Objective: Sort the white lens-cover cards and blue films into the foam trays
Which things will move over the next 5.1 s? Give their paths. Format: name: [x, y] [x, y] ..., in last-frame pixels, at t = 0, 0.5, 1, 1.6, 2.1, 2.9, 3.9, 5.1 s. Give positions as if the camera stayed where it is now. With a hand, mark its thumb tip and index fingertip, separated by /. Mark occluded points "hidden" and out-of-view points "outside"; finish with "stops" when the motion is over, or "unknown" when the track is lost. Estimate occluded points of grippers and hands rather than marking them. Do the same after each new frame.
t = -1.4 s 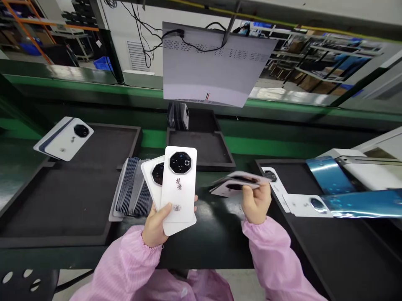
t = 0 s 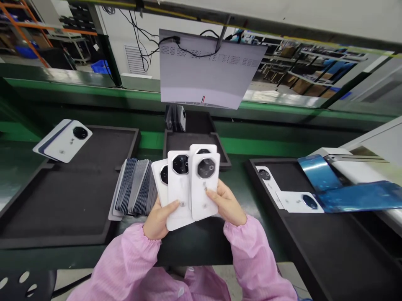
bunch of white lens-cover cards: [182, 187] [187, 195] [193, 189] [174, 189] [188, 201] [192, 208] [195, 207] [194, 213]
left hand: [181, 200]/[173, 180] [185, 204]/[180, 188] [195, 203]/[192, 194] [180, 189]/[185, 182] [183, 193]/[189, 187] [182, 191]/[195, 189] [183, 190]/[195, 188] [183, 193]/[193, 189]
right hand: [208, 190]/[203, 179] [213, 181]/[210, 176] [209, 185]/[213, 181] [218, 179]/[219, 178] [200, 198]/[199, 195] [199, 195]/[200, 186] [209, 191]/[206, 193] [204, 193]/[203, 196]

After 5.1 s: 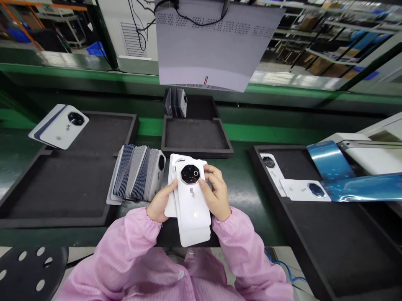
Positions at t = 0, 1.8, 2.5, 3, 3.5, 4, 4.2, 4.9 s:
bunch of white lens-cover cards: [190, 199] hidden hidden [197, 207] [190, 187] [185, 181] [185, 180] [187, 179]
white lens-cover card: [193, 194] hidden [71, 135] [68, 125] stops

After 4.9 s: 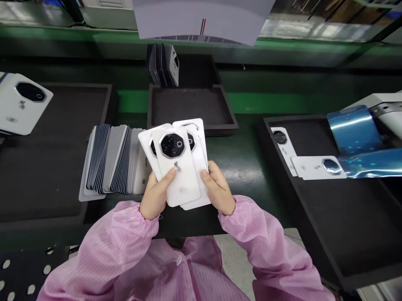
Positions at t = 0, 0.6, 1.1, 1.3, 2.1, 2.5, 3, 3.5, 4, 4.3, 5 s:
bunch of white lens-cover cards: [178, 166] [179, 169] [177, 168] [174, 168] [180, 172] [180, 173] [180, 172] [180, 175] [180, 174] stops
white lens-cover card: hidden [179, 166] [186, 172] [191, 171] [205, 159] [204, 159] [218, 150] [220, 171] stops
left hand: [176, 167]/[175, 155] [179, 172]/[181, 158] [178, 176]/[183, 168] [173, 169]/[182, 165] [176, 166]/[182, 163] [176, 166]/[181, 160] [175, 167]/[179, 163] [175, 168]/[180, 166] [169, 163]/[181, 161] [168, 163]/[179, 160] [165, 163]/[178, 159]
right hand: [202, 169]/[198, 171] [202, 171]/[196, 175] [193, 182]/[192, 175] [198, 178]/[193, 172] [217, 161]/[206, 157] [217, 161]/[206, 159] [233, 156]/[225, 155] [222, 169]/[224, 161] [182, 170]/[192, 165] [214, 151]/[210, 154] [201, 161]/[198, 151]

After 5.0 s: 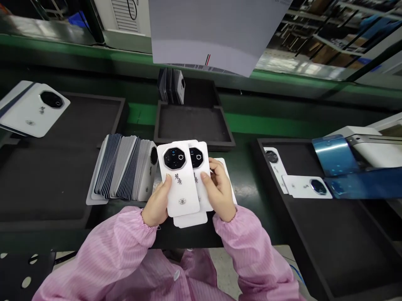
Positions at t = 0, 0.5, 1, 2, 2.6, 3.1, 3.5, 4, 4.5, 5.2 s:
bunch of white lens-cover cards: [183, 181] [185, 186] [184, 184] [176, 181] [172, 172] [172, 172] [173, 172] [173, 171] [176, 170] [176, 170]
white lens-cover card: hidden hidden [196, 172] [185, 187] [188, 211] [188, 211] [184, 210] [181, 202] stops
left hand: [170, 173]/[182, 170] [174, 174]/[185, 171] [177, 175]/[185, 170] [161, 170]/[176, 168] [155, 169]/[175, 167] [156, 169]/[176, 166] [157, 170]/[177, 169] [157, 170]/[176, 169] [173, 175]/[179, 174] [174, 178]/[182, 176]
right hand: [204, 173]/[201, 164] [189, 183]/[195, 179] [205, 173]/[206, 177] [193, 184]/[201, 191] [189, 204]/[198, 213] [189, 204]/[200, 215] [189, 206]/[206, 214] [186, 195]/[201, 208] [185, 201]/[203, 213] [185, 202]/[202, 214]

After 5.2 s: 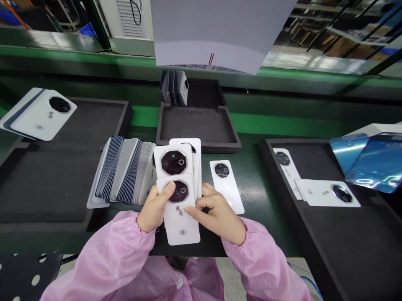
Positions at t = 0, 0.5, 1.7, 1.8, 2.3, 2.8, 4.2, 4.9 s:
bunch of white lens-cover cards: [177, 174] [177, 174] [185, 202] [183, 193] [184, 197] [187, 207] [179, 185] [174, 177]
white lens-cover card: [180, 209] [180, 209] [214, 170] [265, 158] [228, 191] hidden [223, 186] [223, 186]
white lens-cover card: hidden hidden hidden [183, 185] [183, 190] [189, 193] [194, 228] [195, 229]
left hand: [175, 182]/[183, 180] [174, 182]/[183, 179] [188, 185]/[196, 187] [187, 186]/[191, 184] [187, 192]/[191, 191] [173, 176]/[193, 179] [181, 183]/[181, 165] [173, 180]/[171, 161]
right hand: [186, 208]/[205, 220] [186, 209]/[203, 222] [231, 176]/[229, 182] [259, 171]/[253, 177] [219, 177]/[222, 172] [203, 171]/[204, 167] [192, 199]/[208, 201] [196, 218]/[200, 224]

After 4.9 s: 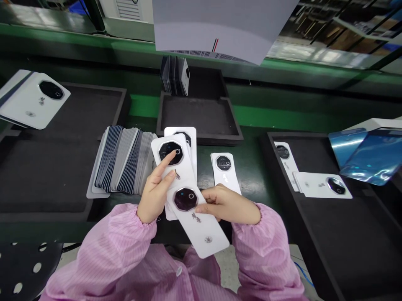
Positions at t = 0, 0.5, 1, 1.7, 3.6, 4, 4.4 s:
bunch of white lens-cover cards: [176, 167] [180, 184] [183, 184] [185, 191] [194, 178] [192, 182] [199, 178]
white lens-cover card: [197, 218] [201, 175] [233, 184] hidden [8, 223] stops
left hand: [175, 170]/[172, 152] [180, 172]/[183, 156] [182, 174]/[182, 156] [182, 181]/[178, 157] [190, 198]/[176, 163] [190, 194]/[186, 171] [192, 194]/[196, 176]
right hand: [197, 208]/[201, 213] [206, 170]/[205, 173] [239, 171]/[238, 176] unknown

